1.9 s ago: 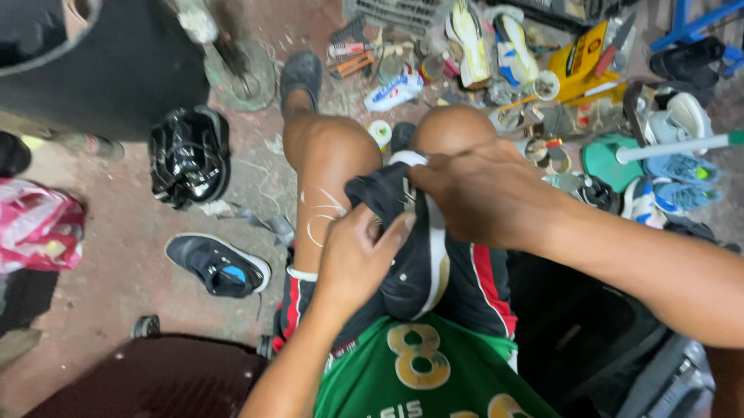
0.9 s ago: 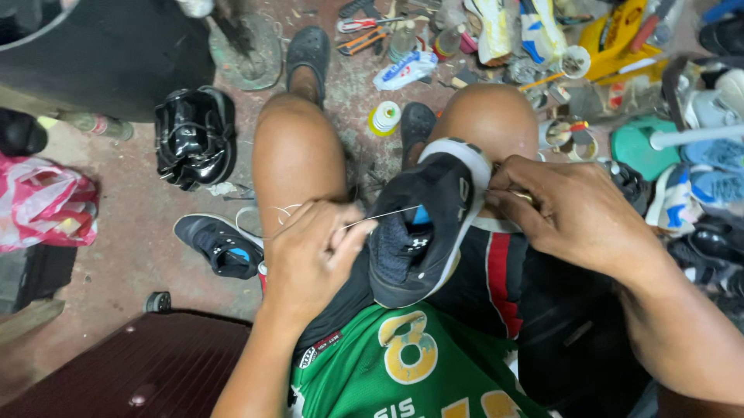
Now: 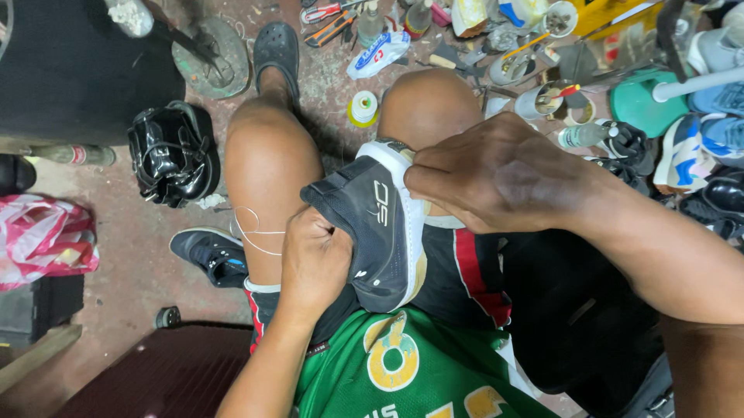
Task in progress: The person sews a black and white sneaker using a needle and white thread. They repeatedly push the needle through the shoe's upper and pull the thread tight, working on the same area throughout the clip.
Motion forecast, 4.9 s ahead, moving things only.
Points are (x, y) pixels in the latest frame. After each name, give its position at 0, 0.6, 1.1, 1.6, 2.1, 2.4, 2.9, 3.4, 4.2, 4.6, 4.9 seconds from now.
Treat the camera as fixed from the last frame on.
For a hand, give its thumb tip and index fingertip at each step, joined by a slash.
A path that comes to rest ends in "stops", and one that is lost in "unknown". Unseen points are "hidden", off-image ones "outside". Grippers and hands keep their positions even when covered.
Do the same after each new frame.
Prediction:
black and white sneaker: (378, 226) (371, 226) (383, 224) (372, 224) (358, 207) (378, 211) (358, 200) (353, 207) (354, 221) stops
stitching awl needle: hidden hidden hidden (478, 151) (464, 156) (443, 198) (490, 213) (643, 48) (490, 194) (416, 182) (411, 181)
white thread: (256, 233) (253, 234) (260, 230) (427, 165) (413, 178) (393, 188) (412, 215) (457, 153) (432, 185) (317, 223) (262, 230)
left hand: (351, 216)/(366, 207) (347, 211)/(357, 209) (353, 222)/(347, 237) (337, 230)/(338, 215) (405, 213)/(393, 186) (375, 195)/(373, 185) (414, 222)/(410, 136) (427, 242)/(367, 127) (286, 231)/(295, 213) (297, 231)/(272, 267) (173, 243)/(170, 286)
right hand: (427, 207)/(441, 187) (429, 199)/(418, 185) (441, 199)/(436, 175) (450, 175)/(477, 153) (437, 183)/(480, 177) (412, 227)/(411, 167) (451, 226)/(457, 211) (625, 30)/(649, 20) (470, 213)/(471, 157) (376, 218)/(388, 150) (371, 216)/(384, 152)

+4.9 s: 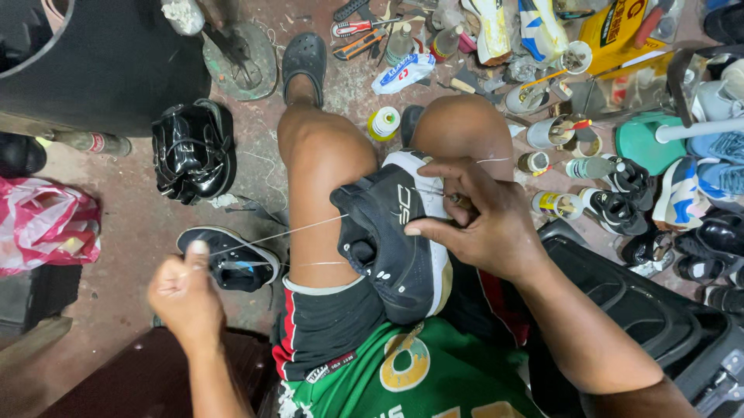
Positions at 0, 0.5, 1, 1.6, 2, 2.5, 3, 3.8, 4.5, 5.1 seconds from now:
black and white sneaker: (395, 236) (395, 234) (395, 234) (395, 234) (395, 234) (380, 232) (394, 233) (405, 227) (408, 221) (411, 221)
stitching awl needle: (453, 199) (496, 210) (492, 204) (517, 196) (507, 180) (409, 204) hidden hidden (486, 233) hidden
white thread: (285, 233) (344, 224) (459, 206) (463, 201) (458, 189) (450, 139) (345, 231) (310, 227) stops
left hand: (199, 239)/(191, 283) (360, 226)/(326, 204) (318, 217)/(299, 251) (325, 233)/(309, 261) (348, 231)/(338, 231) (357, 238)/(331, 266) (345, 239)/(343, 223) (411, 250)/(405, 247) (416, 252)/(406, 254) (424, 243)/(409, 245)
right hand: (410, 229)/(430, 169) (472, 244)/(477, 143) (464, 224)/(471, 202) (495, 207)/(497, 197) (481, 179)/(483, 187) (382, 194)/(399, 199) (457, 144)/(459, 166) (557, 223)/(547, 198) (496, 246)/(476, 222) (487, 233)/(461, 213)

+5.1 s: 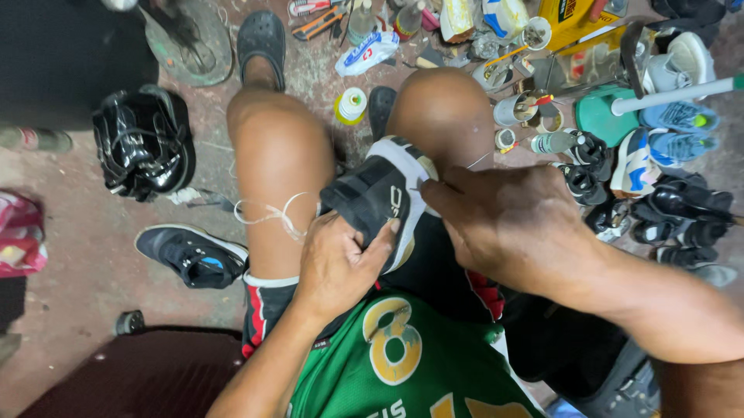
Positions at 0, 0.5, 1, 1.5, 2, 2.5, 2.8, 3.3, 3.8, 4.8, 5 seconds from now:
black and white sneaker: (380, 203) (371, 194) (387, 206) (389, 206) (383, 206) (373, 207) (370, 209) (378, 203) (385, 200) (383, 187) (387, 202)
stitching awl needle: hidden hidden (449, 185) (468, 187) hidden hidden hidden hidden (450, 179) (459, 206) (461, 211)
white thread: (273, 214) (273, 214) (264, 234) (332, 229) (263, 230) (267, 225) (264, 226) (271, 222) (275, 218) (471, 173) (398, 193)
left hand: (394, 225)/(380, 228) (390, 216)/(379, 209) (153, 240)/(160, 242) (327, 238)/(309, 224) (333, 213)/(345, 229) (361, 205)/(368, 218) (359, 209)/(370, 210) (348, 225)/(346, 230) (359, 216)/(349, 229) (405, 207)/(408, 190) (379, 204)/(377, 188)
right hand: (457, 209)/(429, 190) (416, 201)/(393, 179) (446, 190)/(458, 178) (450, 194)/(464, 176) (433, 199)/(444, 185) (440, 206)/(434, 193) (453, 212)/(433, 198) (454, 214)/(439, 191) (438, 186)/(468, 165) (451, 209)/(492, 184) (427, 237)/(436, 189)

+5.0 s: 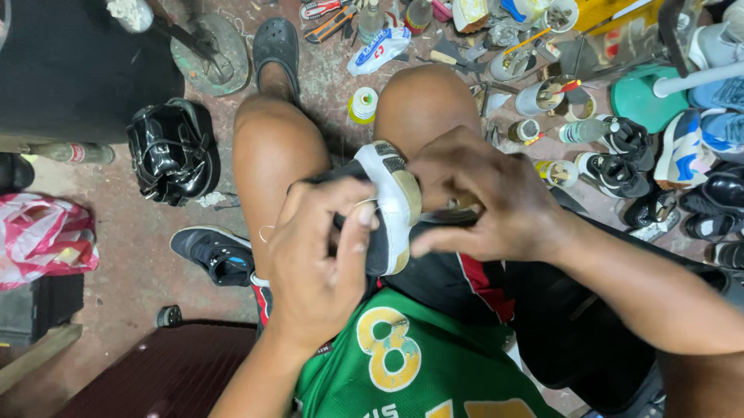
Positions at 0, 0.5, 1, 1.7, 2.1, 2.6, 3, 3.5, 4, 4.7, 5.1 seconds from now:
black and white sneaker: (374, 207) (351, 202) (353, 206) (356, 213) (350, 214) (348, 213) (353, 213) (353, 213) (343, 213) (344, 211) (355, 211)
stitching awl needle: (456, 214) (437, 225) (457, 221) (487, 215) (423, 204) (421, 203) (440, 196) (471, 185) (367, 212) (405, 131) (530, 135)
white thread: (370, 202) (399, 234) (442, 144) (450, 206) (329, 217) (317, 212) (340, 253) (448, 187) (326, 222) (332, 234) (460, 154)
left hand: (363, 210)/(359, 195) (422, 244)/(389, 147) (431, 255)/(354, 131) (276, 228)/(283, 207) (282, 239)/(259, 278) (278, 233)/(261, 211) (317, 231)/(295, 251) (293, 229)/(299, 229) (317, 236)/(283, 270) (288, 235)/(284, 241) (362, 244)/(368, 212)
right hand: (420, 241)/(429, 191) (412, 242)/(415, 218) (629, 52)/(623, 45) (483, 232)/(469, 184) (383, 226)/(397, 172) (393, 237)/(400, 155) (409, 230)/(397, 131) (435, 194)/(452, 202) (339, 209)/(357, 211) (384, 142)/(399, 171) (544, 104)/(535, 133)

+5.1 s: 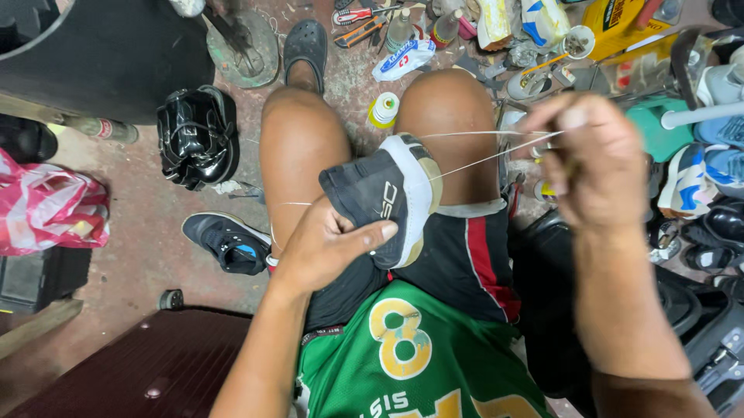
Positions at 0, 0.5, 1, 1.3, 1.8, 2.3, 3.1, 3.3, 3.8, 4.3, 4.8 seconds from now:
black and white sneaker: (384, 200) (388, 199) (386, 186) (386, 187) (399, 160) (398, 151) (395, 145) (395, 145) (382, 141) (377, 142) (405, 155)
stitching awl needle: (558, 139) hidden hidden hidden hidden (492, 179) (470, 182) (445, 166) (462, 160) (479, 155) (495, 150)
white thread: (482, 159) (284, 196) stops
left hand: (390, 230)/(396, 202) (402, 231)/(409, 196) (404, 218)/(390, 165) (403, 234)/(386, 183) (409, 199)/(399, 146) (397, 149)/(412, 142) (393, 157)/(404, 141) (395, 163)/(404, 147) (386, 156)/(390, 143) (380, 179)/(372, 167) (160, 203)/(139, 195)
right hand: (574, 112)/(562, 138) (659, 135)/(633, 143) (512, 160)/(504, 157) (450, 107)/(441, 109) (504, 152)/(494, 132) (473, 173)/(461, 155) (460, 175)/(445, 151) (460, 183)/(444, 156) (442, 164)/(430, 151) (421, 146)/(424, 136) (479, 149)/(482, 147)

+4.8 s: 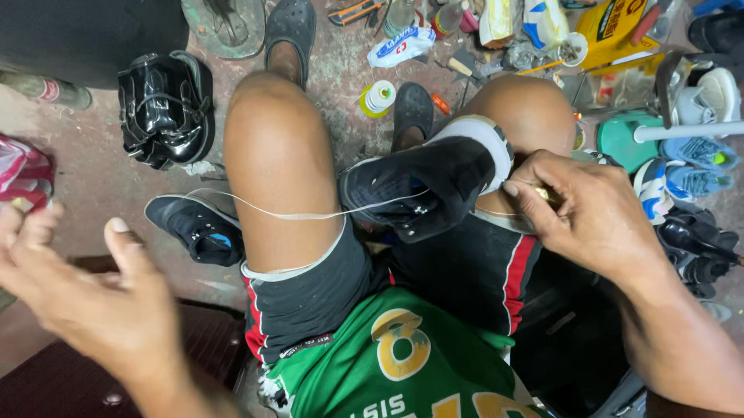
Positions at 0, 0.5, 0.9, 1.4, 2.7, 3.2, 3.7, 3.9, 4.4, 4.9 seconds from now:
black and white sneaker: (428, 183) (427, 187) (422, 188) (416, 178) (405, 166) (388, 171) (414, 141) (406, 161) (430, 169) (444, 156)
stitching awl needle: (537, 193) (540, 196) (502, 190) hidden hidden hidden hidden hidden (540, 187) (517, 209)
white thread: (305, 216) (385, 218) (319, 205) (291, 207) (278, 179) (276, 182) (304, 171) (302, 184) (465, 178) (451, 188)
left hand: (129, 234)/(99, 224) (344, 239)/(337, 240) (375, 214)/(387, 221) (397, 192)/(393, 210) (393, 187)/(390, 201) (396, 189)/(387, 206) (397, 166)/(401, 169) (388, 175)/(399, 165) (407, 214)/(396, 187) (469, 183)/(471, 173)
right hand: (519, 190)/(521, 186) (512, 194)/(515, 196) (502, 193)/(497, 190) (480, 194)/(489, 187) unknown

